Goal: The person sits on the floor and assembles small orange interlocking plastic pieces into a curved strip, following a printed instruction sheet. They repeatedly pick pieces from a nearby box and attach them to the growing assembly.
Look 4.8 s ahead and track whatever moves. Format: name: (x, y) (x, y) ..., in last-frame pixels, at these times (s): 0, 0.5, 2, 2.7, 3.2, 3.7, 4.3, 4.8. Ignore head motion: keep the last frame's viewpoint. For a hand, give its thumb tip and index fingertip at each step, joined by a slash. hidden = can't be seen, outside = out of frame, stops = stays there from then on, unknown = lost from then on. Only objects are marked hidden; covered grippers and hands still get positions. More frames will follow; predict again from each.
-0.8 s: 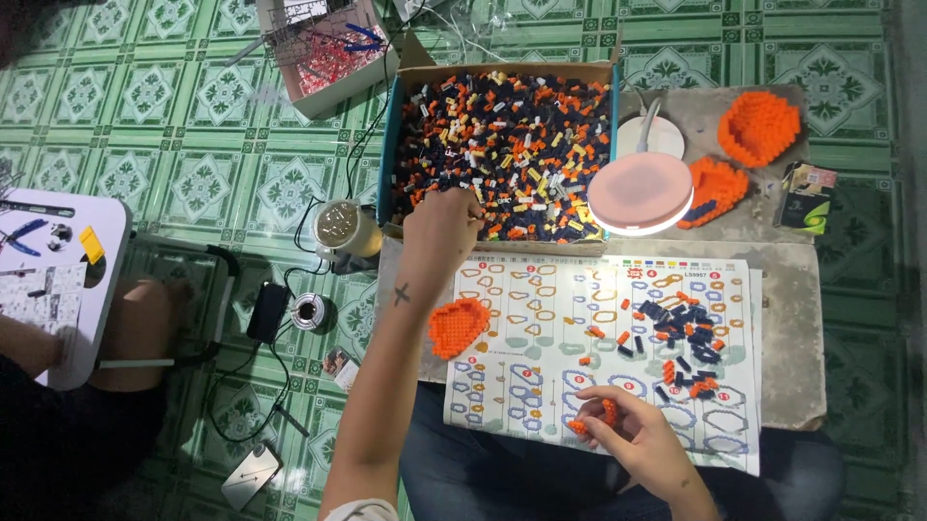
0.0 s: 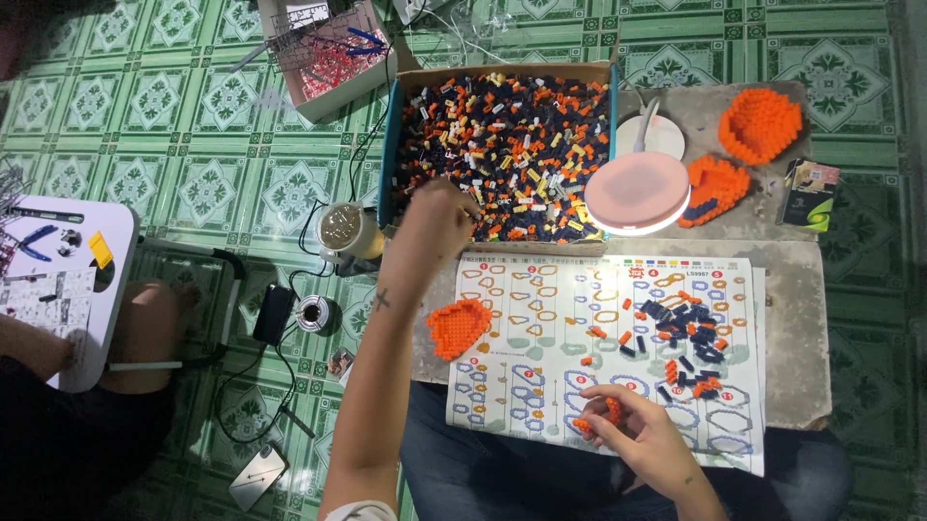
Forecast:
curved orange brick strip: (597, 417) (594, 419) (601, 426) (598, 427) (598, 429) (601, 433) (613, 443) (613, 452)
small orange brick: hidden hidden hidden (546, 220) (621, 371) stops
left hand: (456, 216)/(480, 212) (483, 220)/(483, 217) (513, 135)/(511, 140) (542, 234)/(544, 232) (570, 261)/(579, 257) (487, 141)/(493, 140) (623, 330)/(631, 317) (573, 444)/(582, 428)
right hand: (590, 424)/(583, 400) (585, 425)/(578, 399) (593, 433)/(586, 408) (588, 432)/(582, 406) (591, 435)/(583, 407) (591, 440)/(585, 412) (609, 454)/(599, 414) (617, 471)/(626, 411)

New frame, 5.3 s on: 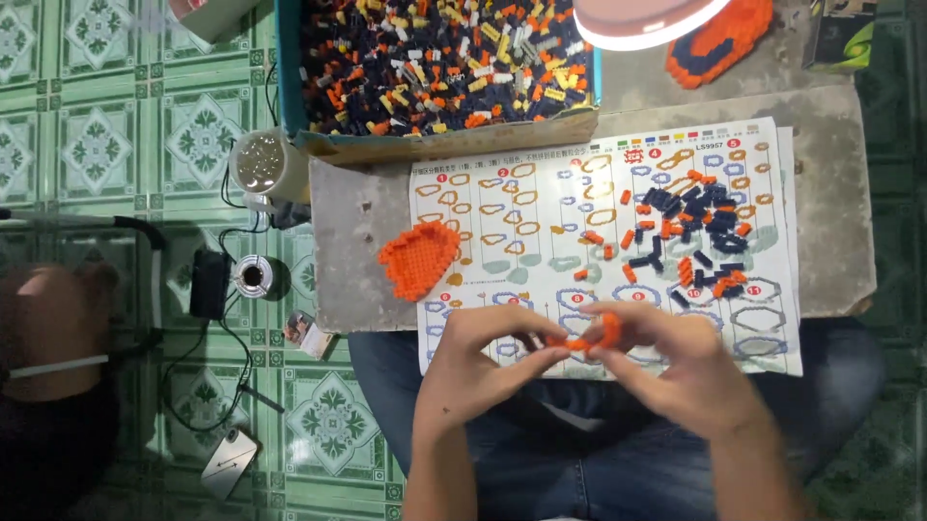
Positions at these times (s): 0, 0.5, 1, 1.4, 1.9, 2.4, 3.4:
curved orange brick strip: (598, 337) (566, 330) (582, 317) (584, 328) (575, 323) (547, 316) (506, 323)
small orange brick: (630, 274) (630, 274) (630, 274) (630, 274) (630, 274) (619, 270) (598, 282)
left hand: (562, 361)/(561, 336) (536, 349)/(535, 328) (547, 338)/(556, 313) (553, 342)/(556, 323) (549, 342)/(550, 321) (522, 323)/(529, 302) (521, 331)/(523, 304)
right hand: (603, 364)/(587, 309) (601, 350)/(582, 308) (579, 347)/(567, 292) (587, 357)/(577, 315) (669, 280)/(657, 255) (627, 289)/(620, 265) (616, 305)/(606, 279)

